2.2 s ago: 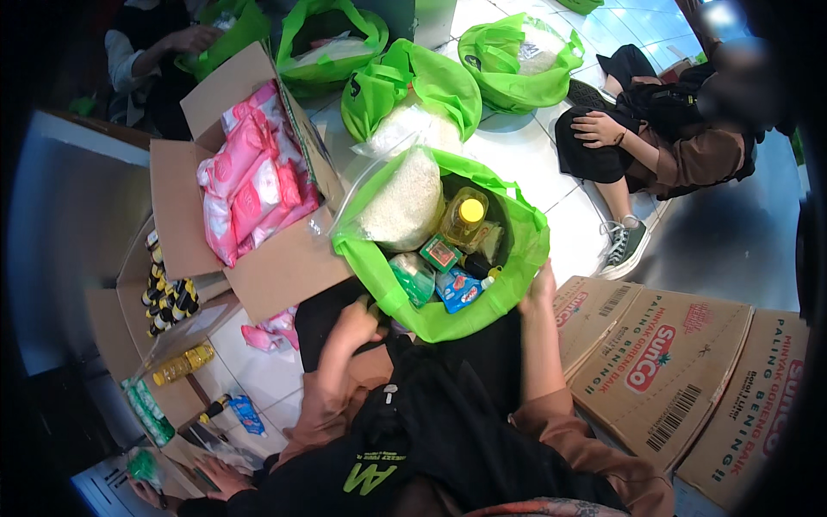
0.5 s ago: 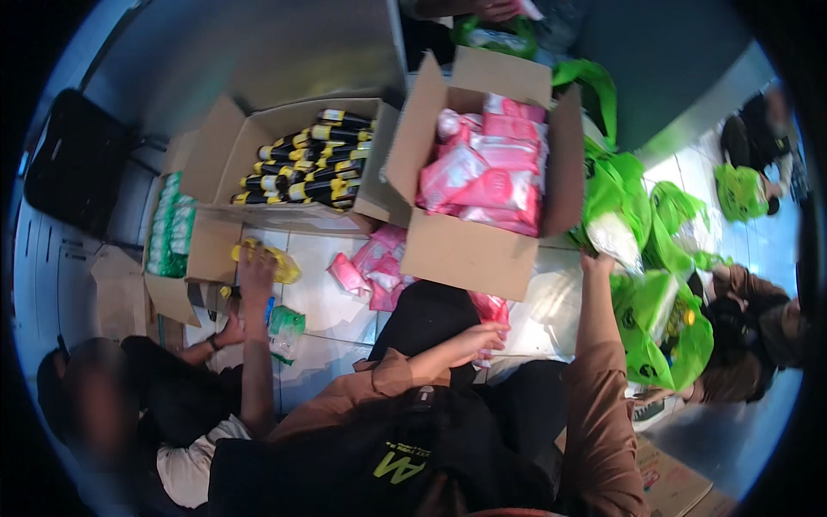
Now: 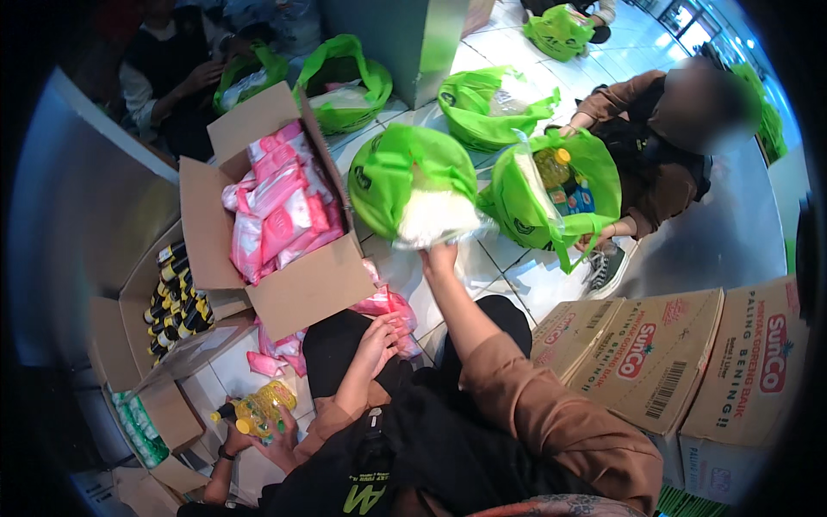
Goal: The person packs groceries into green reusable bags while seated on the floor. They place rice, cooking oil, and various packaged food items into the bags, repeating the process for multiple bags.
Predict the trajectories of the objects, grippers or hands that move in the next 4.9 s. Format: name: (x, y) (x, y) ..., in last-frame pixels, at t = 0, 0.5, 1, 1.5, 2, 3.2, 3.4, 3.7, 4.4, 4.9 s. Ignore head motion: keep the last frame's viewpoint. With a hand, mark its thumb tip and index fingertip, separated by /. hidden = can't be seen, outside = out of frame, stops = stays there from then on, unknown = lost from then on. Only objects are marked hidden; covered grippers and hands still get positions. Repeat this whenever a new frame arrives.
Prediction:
green reusable bag: (411, 181) (447, 259) (455, 257) (445, 259) stops
clear plastic bag of rice: (437, 217) (449, 331) (450, 305) (445, 292) (431, 301) (445, 312) stops
cooking oil bottle with yellow cap: (264, 407) (264, 407) (264, 407) (264, 407) (264, 407) (269, 390) (360, 419) (486, 287) (429, 258) (437, 247)
left hand: (396, 325)/(402, 315) (436, 288)/(442, 279) (386, 233)/(387, 214) (413, 306)/(407, 299) (397, 314)/(395, 305) (281, 393)/(249, 384) (355, 446)/(335, 433) (427, 310)/(393, 279) (410, 279)/(402, 263) (439, 268)/(437, 237)
right hand: (436, 225)/(446, 221) (429, 387)/(413, 389) (519, 259)/(524, 240) (450, 345)/(449, 339) (461, 314)/(458, 309) (426, 368)/(419, 349) (403, 435)/(390, 406) (479, 294)/(487, 254) (427, 277)/(418, 248) (444, 254)/(443, 238)

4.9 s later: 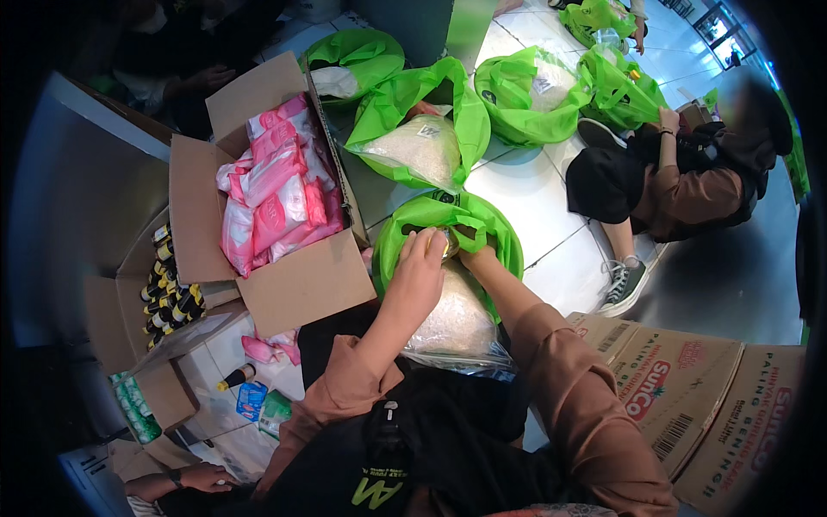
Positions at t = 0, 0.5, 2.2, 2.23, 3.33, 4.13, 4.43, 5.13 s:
cooking oil bottle with yellow cap: (443, 243) (451, 228) (497, 224) stops
pink and white packet: hidden hidden (413, 446) (406, 446) (477, 419) (542, 307) (413, 239) hidden
green and white packet: (275, 412) (275, 412) (275, 412) (283, 408) (375, 442) (423, 254) stops
left hand: (444, 270)/(444, 237) (449, 245)/(449, 212) (269, 391)/(247, 398) (276, 393)/(250, 402) (308, 426)/(382, 371) (412, 275)/(401, 249) (417, 265)/(417, 250) (433, 261)/(429, 254)
right hand: (451, 247)/(451, 229) (483, 248)/(485, 225) (444, 448)/(437, 432) (435, 450)/(426, 437) (493, 425)/(504, 385) (546, 319)/(552, 304) (422, 239)/(415, 235) (449, 204)/(448, 204)

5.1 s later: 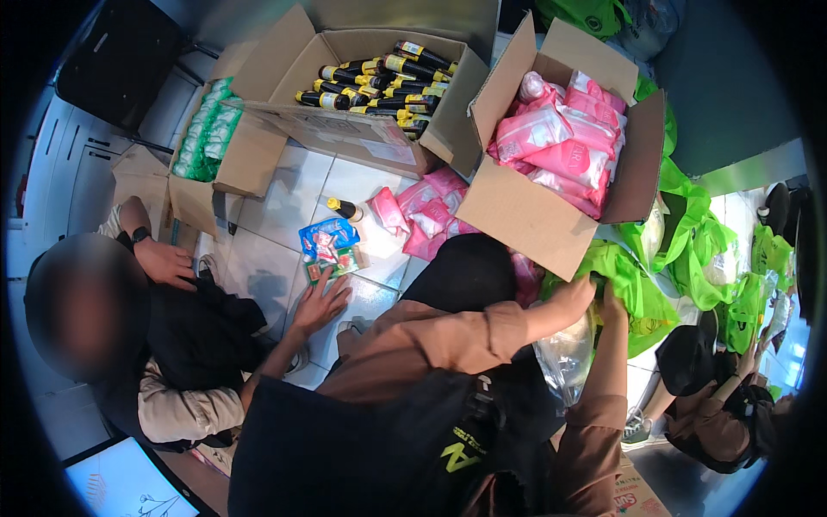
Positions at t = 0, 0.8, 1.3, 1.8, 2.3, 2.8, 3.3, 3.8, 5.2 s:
green tea box: (333, 265) (383, 267) (647, 372) hidden hidden hidden hidden hidden (620, 277)
small white and red sachet: (328, 242) (380, 246) (642, 298) (672, 265) (629, 273) (598, 334) (598, 323) hidden hidden
left hand: (586, 294)/(587, 287) (376, 267)/(364, 253) (627, 285)/(616, 287) (657, 261)/(644, 262) (606, 276)/(606, 265) (583, 332)/(586, 327) (583, 318)/(584, 308) (585, 308)/(585, 299) (346, 196)/(342, 200)
right hand: (608, 269)/(603, 266) (576, 353)/(578, 343) (614, 396)/(657, 383) (620, 289)/(624, 271) (610, 269)/(609, 259) (611, 275)/(624, 264) (615, 267)/(634, 262) (607, 263)/(629, 261) (591, 332)/(601, 317)

